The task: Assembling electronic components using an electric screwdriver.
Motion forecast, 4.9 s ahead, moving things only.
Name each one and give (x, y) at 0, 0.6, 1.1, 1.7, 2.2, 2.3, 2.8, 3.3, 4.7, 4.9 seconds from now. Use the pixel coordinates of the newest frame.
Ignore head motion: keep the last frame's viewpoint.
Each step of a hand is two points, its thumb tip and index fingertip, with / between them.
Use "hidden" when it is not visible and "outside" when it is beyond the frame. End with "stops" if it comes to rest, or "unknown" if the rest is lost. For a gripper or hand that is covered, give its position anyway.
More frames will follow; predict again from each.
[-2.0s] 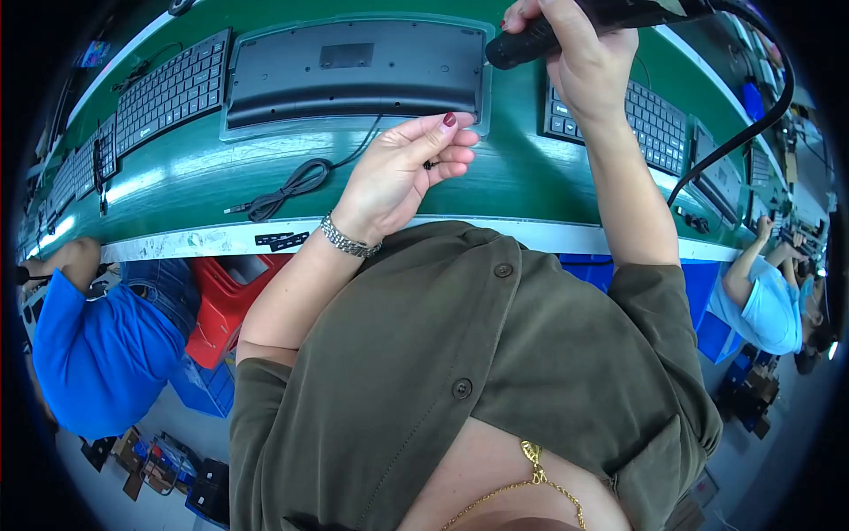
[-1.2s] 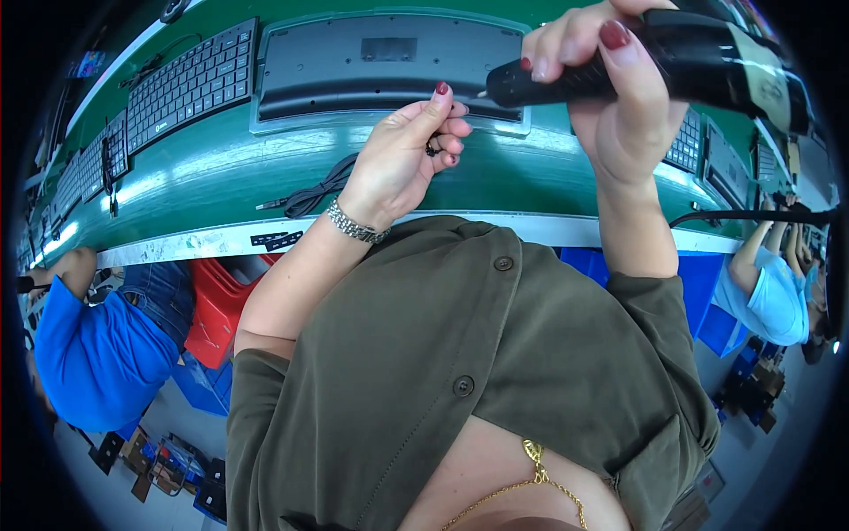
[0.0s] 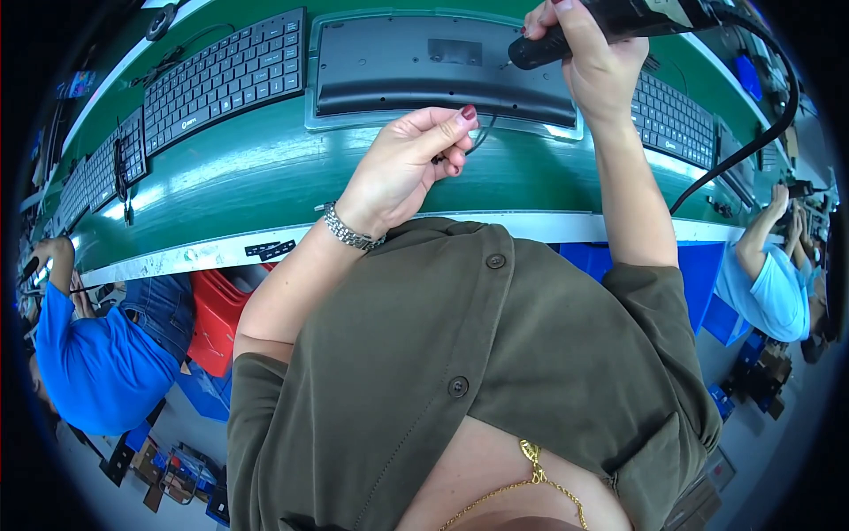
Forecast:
black corded electric screwdriver: (610, 23) (635, 68) (622, 65) (590, 49) (589, 13) (584, 13) (582, 14) (566, 11) outside outside
handful of small black screws: (436, 158) (409, 148) (411, 145) (397, 139) (386, 142) (377, 142) (354, 132) (347, 118) (292, 139) (280, 141)
left hand: (459, 128)/(474, 130) (432, 114)/(450, 106) (424, 104)/(447, 107) (409, 100)/(427, 107) (405, 102)/(430, 109) (403, 108)/(424, 110) (378, 103)/(399, 94) (367, 84)/(384, 86) (306, 107)/(329, 106) (287, 107)/(311, 105)
right hand: (545, 8)/outside (594, 25)/outside (585, 23)/outside (553, 13)/outside outside outside outside outside outside outside

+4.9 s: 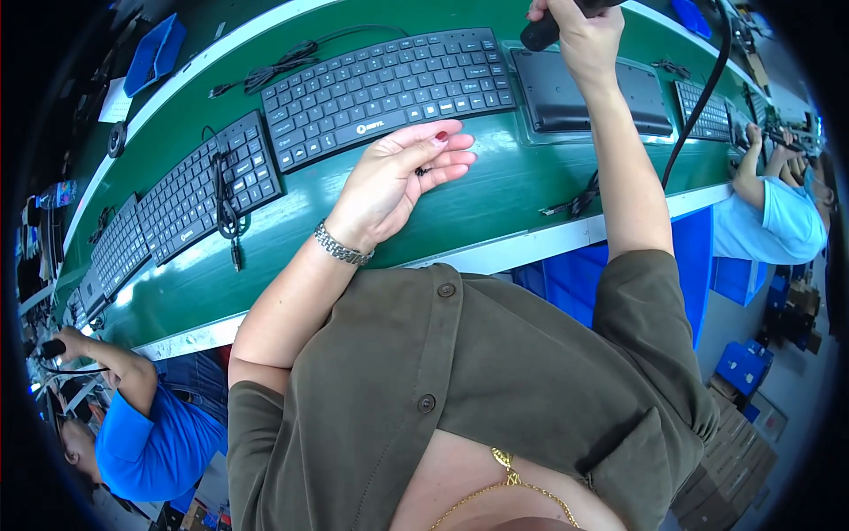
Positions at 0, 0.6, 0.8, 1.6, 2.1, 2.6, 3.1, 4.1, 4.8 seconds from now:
black corded electric screwdriver: (581, 8) (475, 81) (380, 102) (307, 64) (408, 75) (384, 89) (285, 101) (97, 225) (105, 223)
handful of small black screws: (422, 170) (359, 211) (340, 227) hidden hidden hidden (153, 92) (206, 334) (196, 325)
left hand: (433, 133)/(450, 133) (358, 169)/(374, 170) (337, 189)/(352, 188) (198, 132)/(218, 133) (190, 56)/(197, 67) (181, 56)/(191, 53) (156, 82)/(161, 78) (196, 322)/(200, 309) (187, 311)/(189, 301)
right hand: outside (446, 67)/(416, 3) (359, 92)/(318, 35) (285, 51)/(279, 7) (396, 48)/(386, 21) (384, 57)/(367, 31) (265, 78)/(256, 46) (91, 243)/(88, 228) (103, 241)/(100, 227)

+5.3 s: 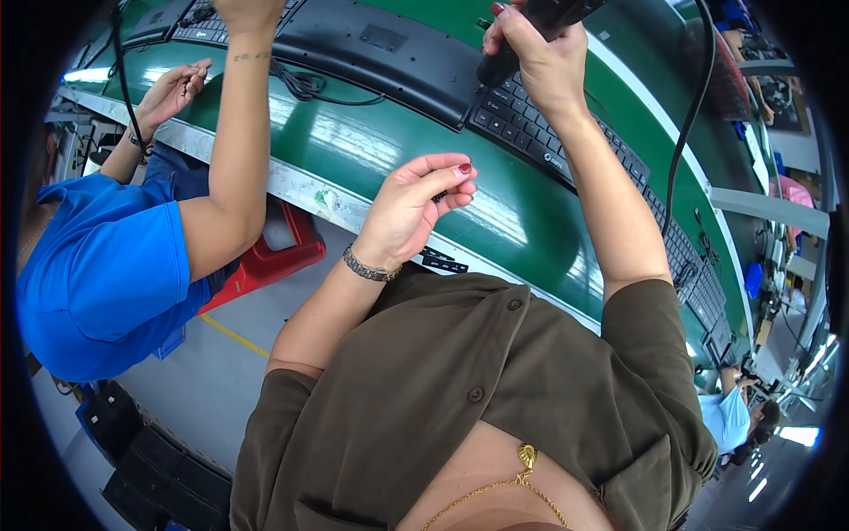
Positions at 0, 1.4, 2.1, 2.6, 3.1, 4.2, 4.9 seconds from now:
black corded electric screwdriver: (541, 24) (534, 14) (507, 12) (531, 23) (489, 9) outside outside
handful of small black screws: (439, 196) (414, 160) (393, 152) (380, 144) (377, 141) (339, 125) (334, 117)
left hand: (458, 177)/(464, 167) (421, 132)/(444, 133) (405, 122)/(423, 120) (384, 103)/(403, 114) (384, 100)/(404, 114) (359, 97)/(375, 94) (348, 91)/(366, 92)
right hand: (498, 16)/(509, 4) (489, 4)/outside (455, 12)/outside (479, 6)/outside (454, 10)/outside outside outside

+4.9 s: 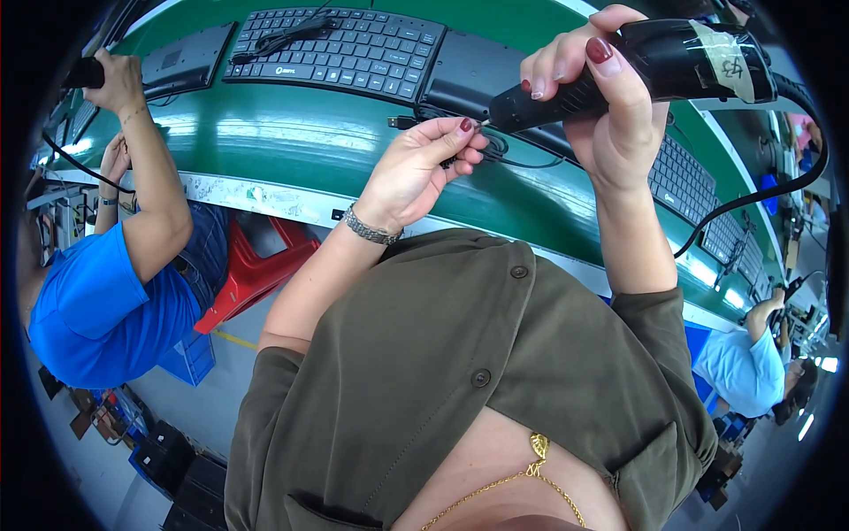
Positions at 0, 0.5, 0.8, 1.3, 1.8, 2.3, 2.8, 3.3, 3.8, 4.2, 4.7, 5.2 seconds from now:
black corded electric screwdriver: (631, 73) (621, 62) (627, 59) outside outside (607, 20) (637, 41) (635, 40) (623, 36) outside outside outside
handful of small black screws: (448, 161) (438, 159) (443, 157) (408, 133) (395, 122) (415, 105) (443, 105) (410, 96) (375, 94) (333, 107) (299, 122) (270, 125)
left hand: (462, 132)/(476, 130) (454, 130)/(469, 132) (463, 125)/(481, 132) (423, 105)/(443, 105) (417, 96)/(431, 92) (434, 78)/(448, 79) (459, 79)/(477, 87) (429, 72)/(449, 79) (399, 74)/(413, 75) (347, 75)/(362, 82) (306, 88)/(323, 95) (269, 97)/(293, 95)
right hand: (590, 51)/(597, 12) (590, 43)/(591, 0) (613, 37)/outside outside outside outside (606, 9)/outside (597, 12)/(611, 8) (587, 14)/(600, 10) outside outside outside

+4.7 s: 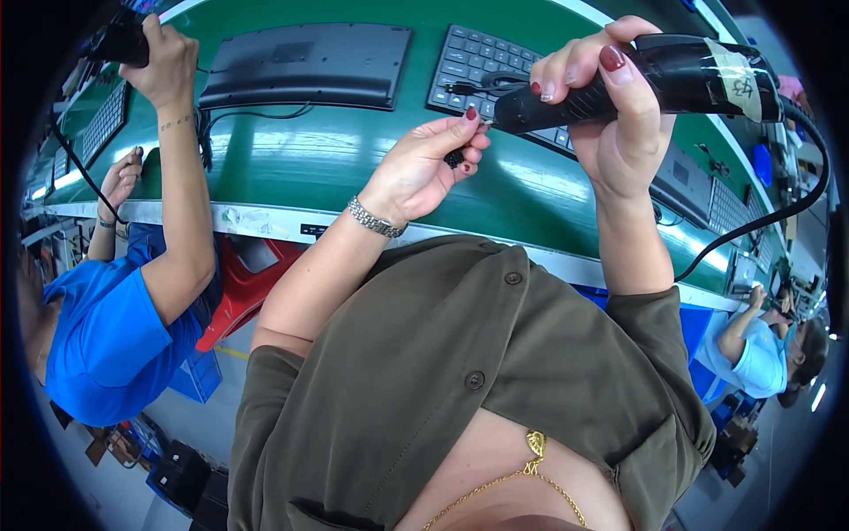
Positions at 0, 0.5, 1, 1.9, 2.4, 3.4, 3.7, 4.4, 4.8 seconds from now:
black corded electric screwdriver: (637, 82) (518, 1) outside (508, 6) (499, 14) outside outside outside outside
handful of small black screws: (454, 158) (407, 154) (387, 153) (379, 144) (366, 144) (329, 134) (319, 130) (310, 132) (304, 133)
left hand: (465, 121)/(481, 132) (412, 122)/(431, 122) (395, 121)/(414, 121) (384, 110)/(404, 111) (372, 108)/(396, 112) (341, 106)/(361, 100) (329, 99)/(349, 96) unknown
right hand: (591, 48)/(604, 11) outside outside unknown

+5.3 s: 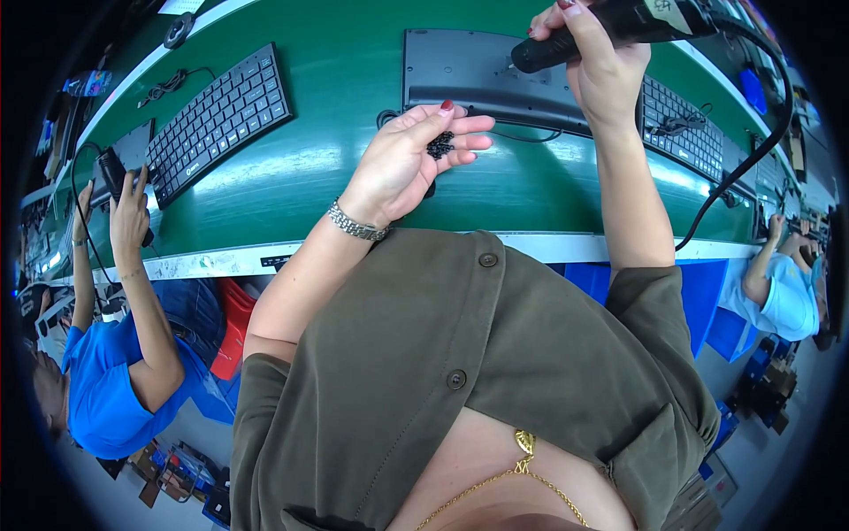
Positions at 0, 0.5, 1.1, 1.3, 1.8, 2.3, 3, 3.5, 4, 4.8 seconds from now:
black corded electric screwdriver: (610, 28) (572, 4) (565, 38) (498, 17) (472, 7) outside outside outside outside outside
handful of small black screws: (440, 145) (381, 133) (350, 132) (354, 132) (339, 131) (309, 132) (301, 100) (320, 101) (332, 82) (329, 66)
left hand: (446, 113)/(468, 113) (381, 100)/(410, 98) (364, 96)/(385, 99) (369, 97)/(386, 104) (353, 95)/(371, 105) (322, 103)/(348, 102) (315, 73)/(334, 72) (339, 71)/(354, 78) (356, 50)/(369, 59) (350, 38)/(367, 44)
right hand: (555, 13)/outside outside (484, 7)/outside outside outside outside outside outside outside outside

